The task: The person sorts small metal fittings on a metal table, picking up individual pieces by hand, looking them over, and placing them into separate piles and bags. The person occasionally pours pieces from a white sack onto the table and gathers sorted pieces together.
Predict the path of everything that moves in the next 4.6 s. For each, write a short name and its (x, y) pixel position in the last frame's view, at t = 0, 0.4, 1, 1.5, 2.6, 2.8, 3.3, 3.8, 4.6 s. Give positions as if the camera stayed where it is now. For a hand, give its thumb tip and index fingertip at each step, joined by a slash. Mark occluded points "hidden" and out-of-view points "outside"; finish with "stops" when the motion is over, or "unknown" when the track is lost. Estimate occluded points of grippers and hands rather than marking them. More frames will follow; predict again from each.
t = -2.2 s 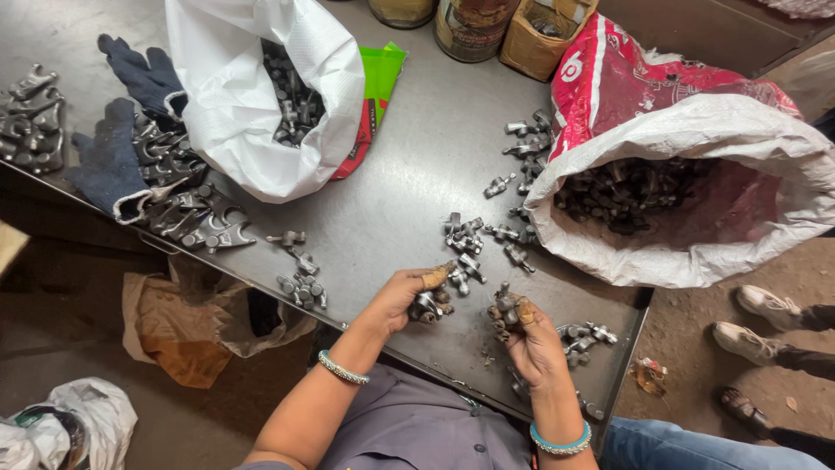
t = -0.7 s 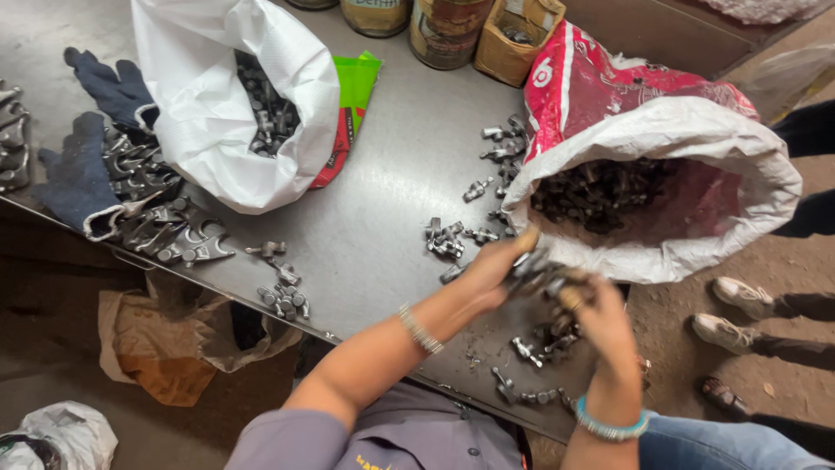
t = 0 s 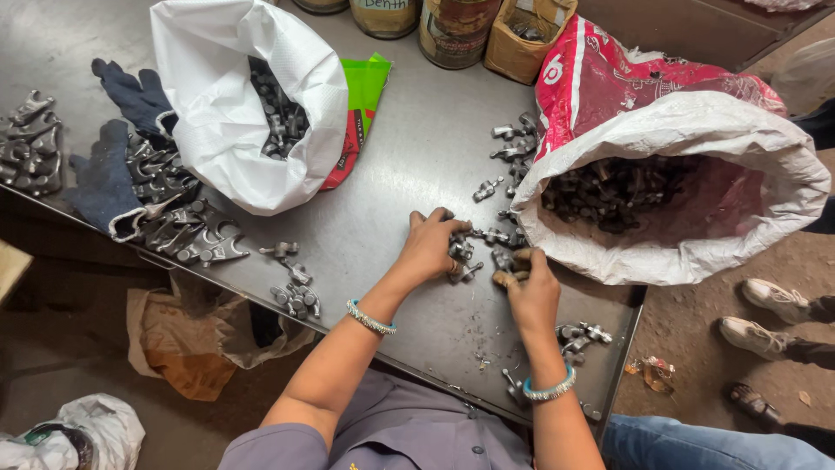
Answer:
small cluster of metal fittings: (461, 248) (469, 279) (480, 282) (469, 282) (467, 271) (468, 278) (468, 277) hidden hidden
small metal fitting: (504, 262) (509, 316) (620, 383) hidden hidden hidden hidden hidden hidden
small metal fitting: hidden hidden hidden (483, 294) (488, 302) (504, 322) hidden hidden hidden
small metal fitting: hidden hidden hidden hidden hidden hidden hidden (479, 270) (481, 301)
left hand: (457, 270)/(468, 225) (464, 295)/(471, 261) (479, 294)/(484, 265) (453, 281)/(457, 278) (472, 286)/(473, 246) (468, 293)/(468, 259) (434, 259)/(450, 284) (447, 272)/(468, 293) (449, 277)/(461, 283)
right hand: (495, 273)/(521, 258) (500, 319)/(522, 302) (599, 381)/(623, 377) (489, 317)/(501, 291) (479, 313)/(500, 294) (516, 315)/(509, 307) (487, 292)/(494, 277) (501, 310)/(495, 303) (498, 305)/(497, 299)

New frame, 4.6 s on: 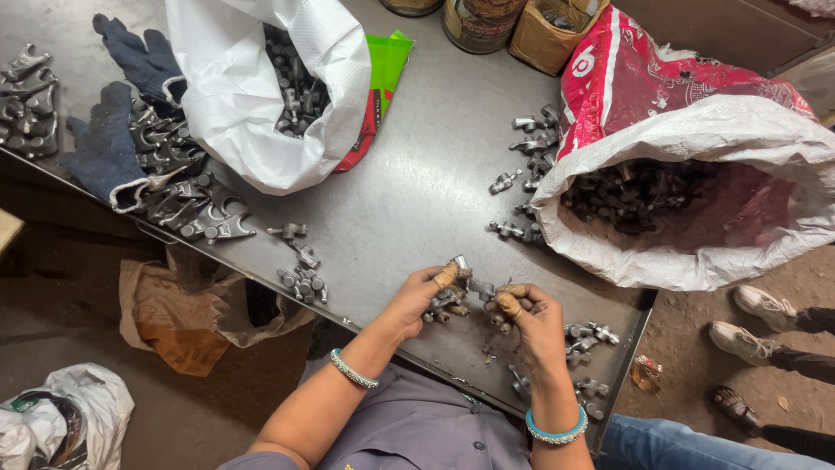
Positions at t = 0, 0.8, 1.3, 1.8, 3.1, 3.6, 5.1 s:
pile of metal fittings: (538, 145) (538, 145) (538, 145) (531, 166) (482, 233) stops
handful of metal fittings: hidden hidden hidden hidden (430, 270) (456, 309) (455, 320)
small metal fitting: hidden hidden hidden hidden (475, 295) (494, 315) hidden
left hand: (455, 268)/(466, 274) (441, 239)/(456, 268) (615, 220)/(601, 197) (563, 140)/(569, 91) (444, 283)/(446, 258) (469, 296)/(471, 298) (471, 281)/(477, 305)
right hand: (502, 298)/(500, 293) (498, 283)/(497, 273) (626, 249)/(641, 246) (494, 270)/(533, 249) (467, 305)/(489, 283) (501, 309)/(499, 305) (495, 307)/(497, 297)

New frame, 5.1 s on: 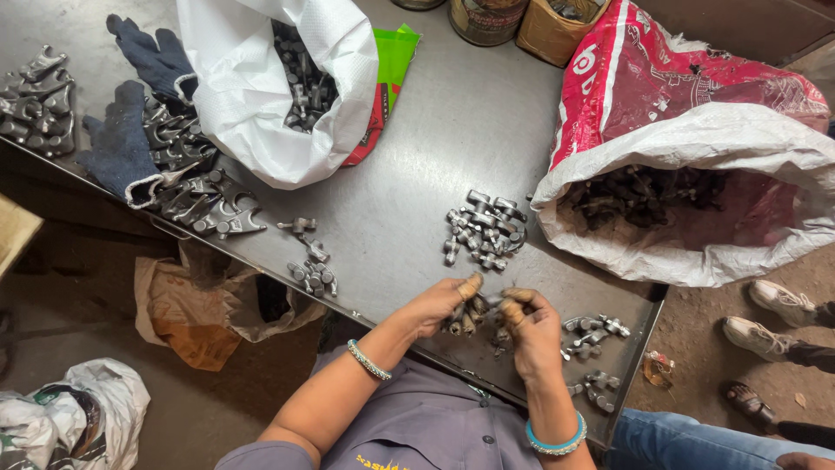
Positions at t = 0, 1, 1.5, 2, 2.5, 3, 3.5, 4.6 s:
handful of metal fittings: (463, 315) (439, 257) (452, 299) (446, 282) (469, 312) (450, 305) (438, 282) (441, 281)
small metal fitting: hidden hidden hidden (514, 275) (511, 298) hidden hidden hidden
left hand: (479, 276)/(485, 300) (457, 261)/(449, 222) (455, 258)/(473, 279) (465, 273)/(472, 266) (491, 285)/(499, 295) (453, 263)/(475, 281) (438, 249)/(457, 258) (434, 251)/(457, 259)
right hand: (503, 301)/(505, 291) (484, 315)/(498, 299) (496, 288)/(500, 267) (514, 285)/(528, 266) (526, 295)/(523, 287) (494, 283)/(502, 268) (498, 286)/(506, 269) (509, 306)/(520, 294)

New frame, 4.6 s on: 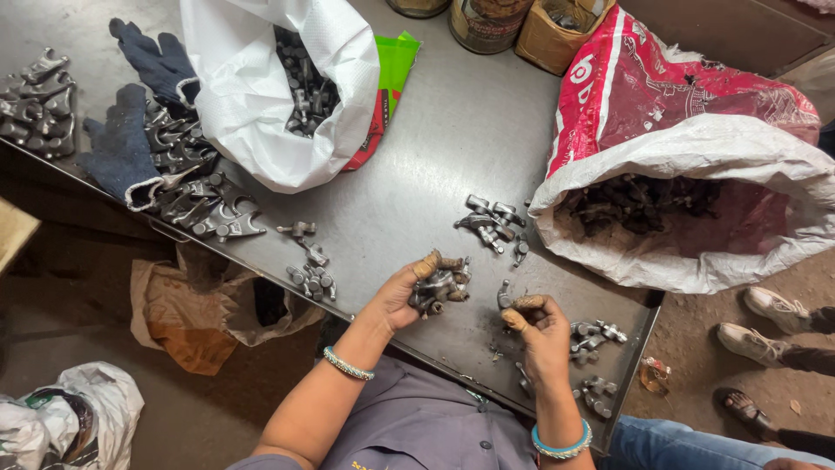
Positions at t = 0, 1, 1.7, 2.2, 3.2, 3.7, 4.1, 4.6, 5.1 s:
pile of metal fittings: (493, 222) (493, 222) (493, 222) (493, 222) (493, 222) (493, 222) (493, 222) (502, 225) (474, 274)
handful of metal fittings: (438, 286) (418, 279) (447, 298) (486, 287) hidden hidden hidden hidden hidden
small metal fitting: (505, 298) (478, 276) hidden hidden hidden hidden hidden hidden hidden
left hand: (432, 255)/(455, 264) (411, 254)/(431, 251) (437, 263)/(465, 272) (481, 241)/(504, 259) (477, 305)/(482, 278) (478, 292)/(481, 299) (472, 247)/(478, 259) (497, 238)/(501, 210) (482, 322)/(470, 293)
right hand: (506, 311)/(517, 299) (475, 287)/(489, 270) (483, 294)/(481, 279) (489, 294)/(494, 275) (514, 307)/(520, 287) (513, 296)/(507, 298) (501, 270)/(516, 255) (504, 276)/(521, 257) (511, 309)/(515, 292)

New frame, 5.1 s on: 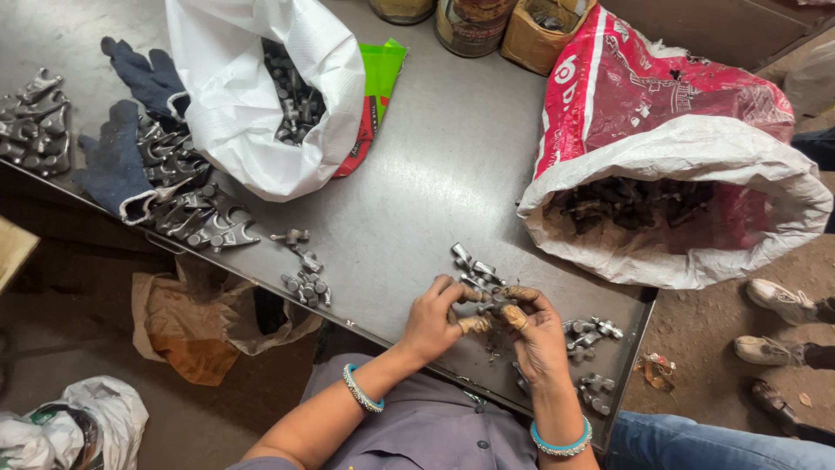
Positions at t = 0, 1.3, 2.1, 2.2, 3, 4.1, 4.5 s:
handful of metal fittings: hidden (429, 282) (436, 285) (439, 291) (460, 324) (455, 326) (437, 303)
left hand: (481, 323)/(468, 294) (438, 264)/(449, 256) (452, 280)/(458, 256) (459, 293)/(464, 277) (483, 298)/(492, 308) (478, 300)/(485, 311) (449, 273)/(459, 273)
right hand: (510, 308)/(513, 292) (512, 318)/(519, 304) (451, 345)/(458, 323) (473, 333)/(482, 309) (515, 303)/(513, 300) (516, 310)/(506, 301) (483, 308)/(497, 280)

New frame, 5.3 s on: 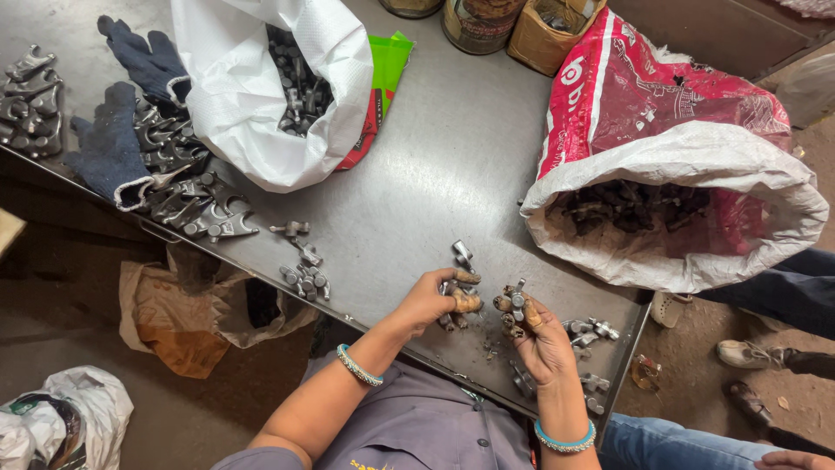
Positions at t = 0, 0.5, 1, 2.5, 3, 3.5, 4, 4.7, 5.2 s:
red and white sack of fittings: (671, 167) (671, 167) (671, 167) (671, 167) (671, 167) (659, 170) (687, 137) (691, 116) (691, 125)
handful of metal fittings: (455, 300) (417, 279) (439, 295) (438, 296) (576, 255) hidden hidden hidden hidden
small metal fitting: hidden (467, 293) (500, 297) hidden hidden hidden hidden hidden hidden
small metal fitting: (463, 255) (463, 255) (463, 255) (507, 292) (618, 262) hidden hidden hidden hidden
left hand: (474, 303)/(478, 282) (417, 245)/(438, 254) (446, 271)/(458, 275) (441, 262)/(463, 270) (591, 206)/(601, 228) (538, 249)/(500, 259) (576, 169)/(565, 179) (581, 121)/(553, 145) (533, 255)/(573, 188)
right hand: (529, 304)/(514, 292) (461, 309)/(480, 283) (517, 299)/(502, 294) (533, 280)/(513, 286) (651, 223)/(657, 243) (676, 274)/(681, 293) (715, 166)/(713, 162) (692, 198)/(692, 197) (555, 247)/(621, 185)

